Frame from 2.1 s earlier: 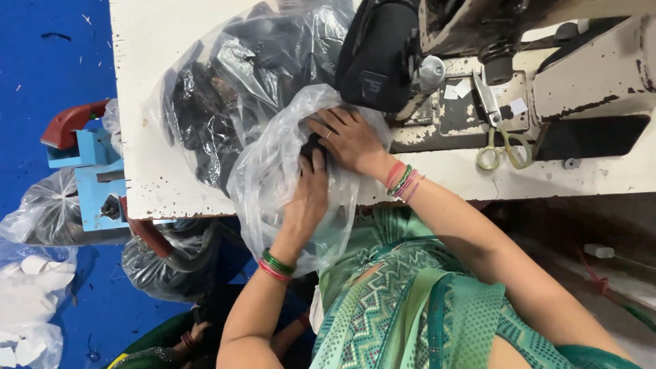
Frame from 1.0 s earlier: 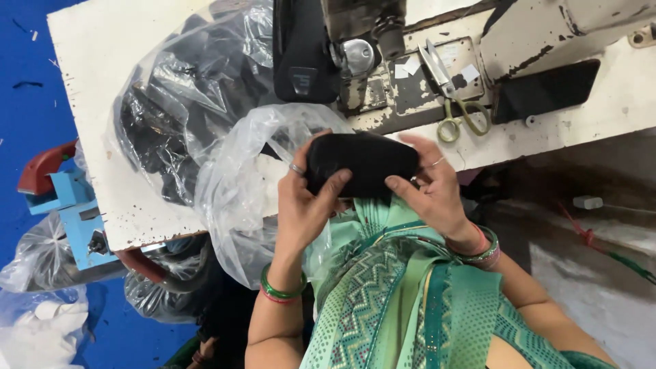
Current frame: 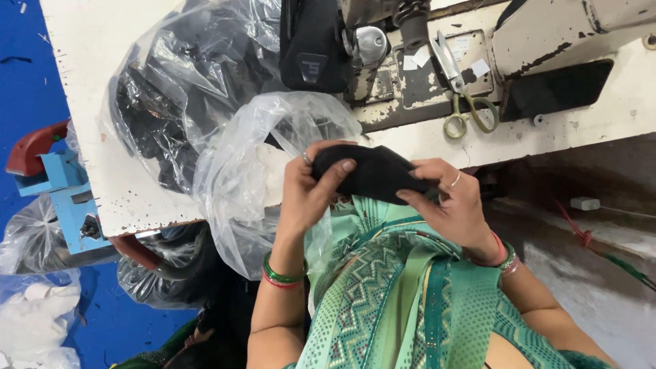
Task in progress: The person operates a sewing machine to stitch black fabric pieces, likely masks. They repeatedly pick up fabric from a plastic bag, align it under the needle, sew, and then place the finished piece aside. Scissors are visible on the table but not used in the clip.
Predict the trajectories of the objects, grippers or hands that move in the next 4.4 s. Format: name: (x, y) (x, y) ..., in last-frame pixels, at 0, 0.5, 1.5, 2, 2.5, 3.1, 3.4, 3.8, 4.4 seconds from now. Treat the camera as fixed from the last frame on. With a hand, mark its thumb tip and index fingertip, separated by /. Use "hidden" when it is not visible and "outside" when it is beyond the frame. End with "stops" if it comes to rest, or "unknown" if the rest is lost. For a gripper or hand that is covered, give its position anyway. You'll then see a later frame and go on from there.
black fabric piece with logo: (371, 174) (376, 149) (337, 39) (329, 40) (334, 29) (326, 11) (315, 18) (320, 48) (311, 47)
left hand: (352, 167)/(351, 153) (364, 125)/(357, 112) (306, 19)/outside (337, 83)/(332, 57) (345, 86)/(331, 38) (339, 58)/(322, 13) (333, 55)/(305, 20) (337, 79)/(312, 48) (293, 71)/(248, 58)
right hand: (404, 195)/(416, 177) (416, 181)/(428, 175) (357, 90)/(380, 88) (558, 47)/(563, 38) (652, 37)/(653, 29) (388, 148)/(385, 141) (371, 137)/(370, 127) (347, 91)/(354, 66) (350, 62)/(367, 63)

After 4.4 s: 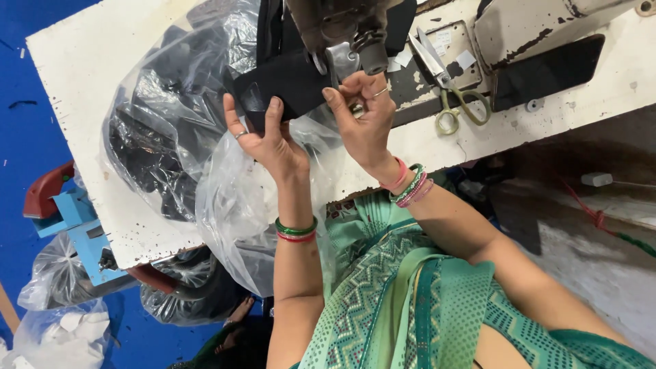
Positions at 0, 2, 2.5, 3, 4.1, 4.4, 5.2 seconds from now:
black fabric piece with logo: (284, 88) (283, 65) (303, 63) stops
black fabric piece with logo: hidden hidden hidden hidden (327, 166) (353, 164) (367, 162)
translucent white plastic bag: (260, 200) (260, 200) (260, 200) (277, 184) (262, 186) stops
left hand: (275, 103)/(229, 95) (303, 88)/(268, 68) (299, 195)/(306, 180) (284, 153)/(271, 143) (317, 187)/(284, 136) (341, 162)/(329, 139) (349, 150)/(341, 132)

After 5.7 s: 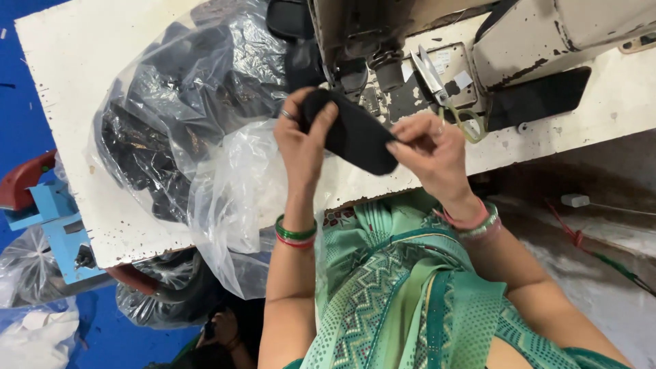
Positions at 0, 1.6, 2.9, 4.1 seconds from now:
black fabric piece with logo: (348, 131) (316, 86) (303, 102) (320, 119)
left hand: (332, 107)/(322, 95) (333, 117)/(312, 66) (325, 124)/(285, 90) (327, 146)/(312, 130)
right hand: (392, 145)/(404, 139) (635, 53)/(631, 50) (339, 111)/(342, 114) (348, 112)/(350, 105)

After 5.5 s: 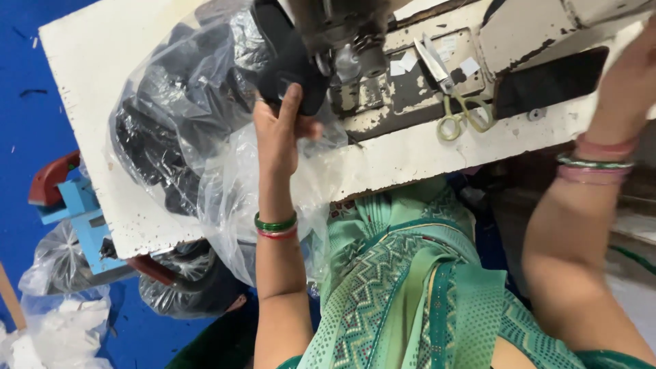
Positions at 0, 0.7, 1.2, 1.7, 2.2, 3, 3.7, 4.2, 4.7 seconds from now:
black fabric piece with logo: hidden hidden hidden (271, 221) (339, 182) (350, 186) (359, 156) (315, 95) (312, 76)
left hand: (293, 95)/(289, 89) (293, 152)/(284, 138) (295, 148)/(291, 136) (261, 232)/(243, 207) (326, 177)/(314, 152) (325, 171)/(315, 159) (340, 127)/(332, 118) (300, 58)/(288, 48) (296, 78)/(269, 55)
right hand: (639, 24)/(648, 8) (327, 176)/(316, 154) (324, 170)/(307, 143) (317, 165)/(297, 147) (371, 184)/(372, 168) (400, 198)/(398, 193) (401, 161)/(414, 149) (354, 108)/(365, 99) (347, 101)/(358, 97)

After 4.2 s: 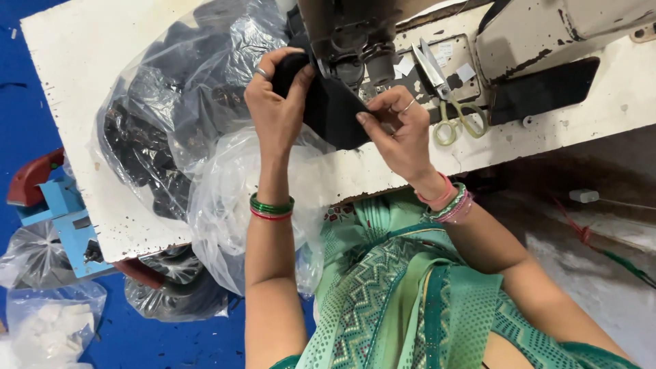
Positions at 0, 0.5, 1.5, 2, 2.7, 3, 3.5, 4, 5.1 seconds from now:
black fabric piece with logo: (324, 103) (325, 82) (323, 75) (299, 56) (303, 92) (299, 89) (290, 91) (309, 108) (325, 105)
left hand: (310, 65)/(299, 55) (305, 85)/(278, 61) (333, 106)/(312, 60) (327, 89)/(294, 51) (327, 115)/(309, 85) (327, 108)/(310, 85) (290, 101)/(234, 89) (301, 119)/(280, 101) (333, 125)/(308, 117)

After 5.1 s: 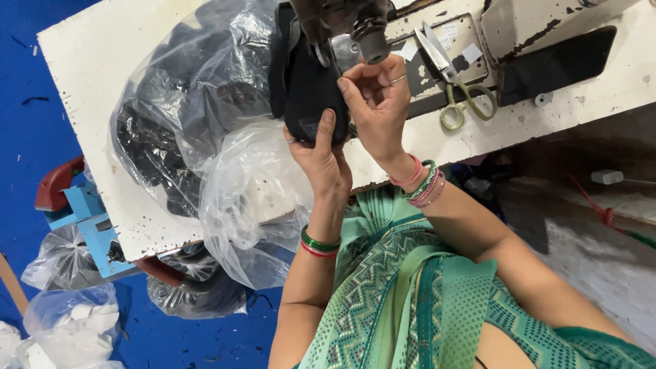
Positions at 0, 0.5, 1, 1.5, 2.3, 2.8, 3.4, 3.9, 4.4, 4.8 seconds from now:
black fabric piece with logo: (314, 94) (291, 61) (283, 66) (280, 57) stops
black fabric piece: hidden hidden hidden hidden hidden hidden (254, 230) (334, 176) (358, 172) (355, 132)
translucent white plastic bag: (260, 199) (260, 199) (260, 199) (247, 198) (238, 194) (219, 197) (232, 212) (221, 205) stops
left hand: (328, 115)/(302, 108) (308, 85)/(275, 78) (285, 90)/(263, 71) (234, 183)/(225, 187) (224, 150)/(204, 153) (230, 150)/(219, 150) (235, 253)/(238, 235) (322, 178)/(307, 151) (342, 165)/(331, 143) (338, 114)/(325, 96)
right hand: (346, 82)/(366, 66) (580, 11)/(595, 18) outside (344, 162)/(335, 157) (309, 199)/(300, 194) (292, 211)/(269, 203) (282, 170)/(266, 151) (363, 177)/(359, 150) (413, 188)/(415, 184) (398, 152)/(414, 149)

